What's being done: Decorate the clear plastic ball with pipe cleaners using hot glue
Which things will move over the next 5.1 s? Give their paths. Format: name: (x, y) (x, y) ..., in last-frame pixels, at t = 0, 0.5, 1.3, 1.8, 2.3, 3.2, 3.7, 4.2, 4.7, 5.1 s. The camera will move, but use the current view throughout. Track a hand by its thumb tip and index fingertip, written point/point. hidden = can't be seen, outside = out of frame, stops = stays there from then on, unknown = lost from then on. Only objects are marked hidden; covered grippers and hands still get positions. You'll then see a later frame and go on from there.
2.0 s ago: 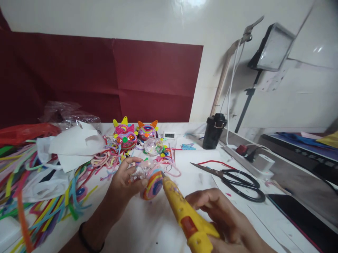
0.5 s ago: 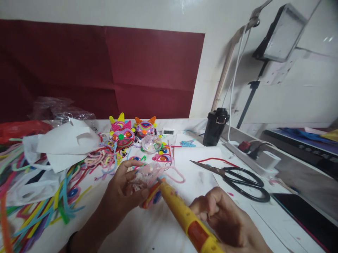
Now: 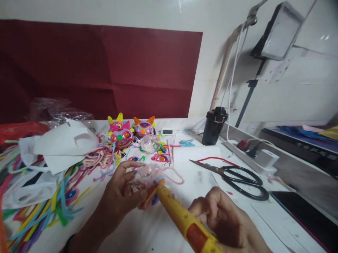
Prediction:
yellow hot glue gun: (189, 226) (192, 220) (191, 223) (196, 216) (195, 220) (198, 210) (197, 233) (175, 241) outside outside
clear plastic ball with rainbow pipe cleaner spiral: (147, 186) (147, 186) (148, 186) (149, 188) (149, 187) (149, 188) (144, 184) (141, 186) (143, 193) (144, 192)
left hand: (151, 187)/(139, 167) (152, 187)/(139, 167) (154, 188)/(140, 167) (152, 188)/(139, 166) (155, 189)/(140, 167) (151, 188)/(138, 166) (141, 181)/(130, 161) (136, 182)/(126, 159) (143, 193)/(131, 164) (143, 191)/(132, 165)
right hand: (215, 250)/(211, 220) (214, 244)/(215, 215) (220, 248)/(217, 215) (220, 239)/(221, 209) (220, 246)/(218, 212) (216, 229)/(217, 205) outside/(220, 226) outside (158, 177)/(159, 182) (153, 180)/(162, 182)

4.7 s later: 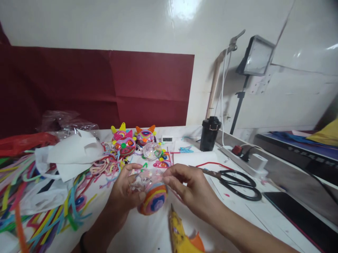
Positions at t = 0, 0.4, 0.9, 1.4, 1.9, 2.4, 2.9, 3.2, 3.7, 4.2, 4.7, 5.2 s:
clear plastic ball with rainbow pipe cleaner spiral: (151, 193) (152, 192) (154, 195) (153, 195) (153, 196) (158, 196) (152, 198) (150, 201) (149, 200) (149, 200) (151, 191) (149, 194)
left hand: (151, 192)/(139, 169) (151, 191)/(139, 169) (153, 193)/(141, 169) (148, 192)/(140, 167) (146, 193)/(140, 168) (152, 196)/(155, 176) (153, 187)/(147, 184) (152, 192)/(149, 181) (151, 193)/(153, 181) (153, 190)/(154, 184) (152, 186)/(151, 180) (151, 189)/(150, 183)
right hand: (164, 178)/(164, 183) (159, 181)/(167, 184) (164, 188)/(171, 175) (162, 183)/(160, 175) (159, 181)/(157, 180) (162, 186)/(162, 184) (153, 192)/(155, 184) (146, 199)/(153, 183) (150, 196)/(157, 181) (151, 193)/(155, 178) (151, 188)/(154, 171) (153, 191)/(151, 174)

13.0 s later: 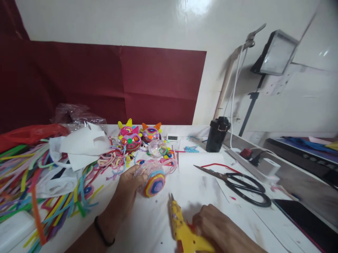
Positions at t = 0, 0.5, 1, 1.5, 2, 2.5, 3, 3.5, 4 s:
clear plastic ball with rainbow pipe cleaner spiral: (152, 178) (155, 183) (156, 183) (156, 184) (161, 186) (193, 183) (199, 187) (198, 191) (197, 192)
left hand: (149, 174)/(144, 174) (154, 180)/(152, 177) (156, 180)/(153, 176) (155, 181)/(150, 178) (157, 181)/(157, 172) (183, 175)/(184, 173) (190, 178)/(192, 171) (198, 181)/(196, 175) (195, 184)/(195, 178)
right hand: outside/(196, 240) (167, 175)/(165, 168) (162, 177)/(168, 178) (161, 178)/(170, 176) (168, 181)/(167, 166) (197, 171)/(194, 168) (199, 176)/(196, 167) (199, 186)/(192, 169) (207, 185)/(189, 165)

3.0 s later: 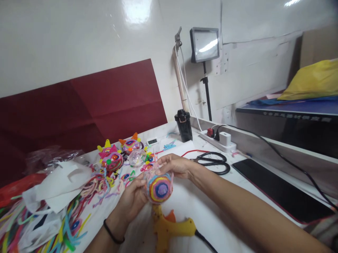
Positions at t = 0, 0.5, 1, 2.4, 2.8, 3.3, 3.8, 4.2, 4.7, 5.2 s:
clear plastic ball with rainbow pipe cleaner spiral: (159, 185) (159, 188) (155, 191) (138, 192) stops
left hand: (150, 180)/(153, 173) (157, 180)/(160, 174) (154, 184)/(156, 178) (134, 186)/(136, 182) stops
right hand: (156, 175)/(155, 168) (155, 185)/(154, 171) (153, 183)/(150, 169) (152, 180)/(144, 184) (150, 181)/(142, 183) (152, 179)/(140, 186) (150, 184)/(141, 187) (152, 179)/(140, 185) (152, 181)/(141, 186) (152, 182)/(141, 189)

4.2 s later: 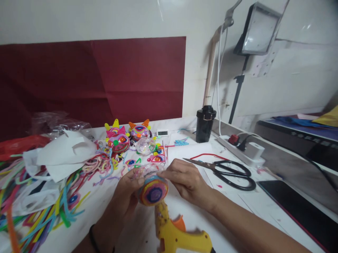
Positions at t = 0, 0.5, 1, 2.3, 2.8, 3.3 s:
left hand: (148, 178)/(146, 173) (147, 179)/(146, 173) (149, 179)/(148, 172) (155, 183)/(151, 175) (151, 184)/(151, 172) (154, 185)/(154, 180)
right hand: (171, 175)/(157, 179) (171, 177)/(156, 180) (170, 179)/(155, 183) (166, 181)/(157, 183) (162, 188)/(156, 186) (161, 189)/(154, 189)

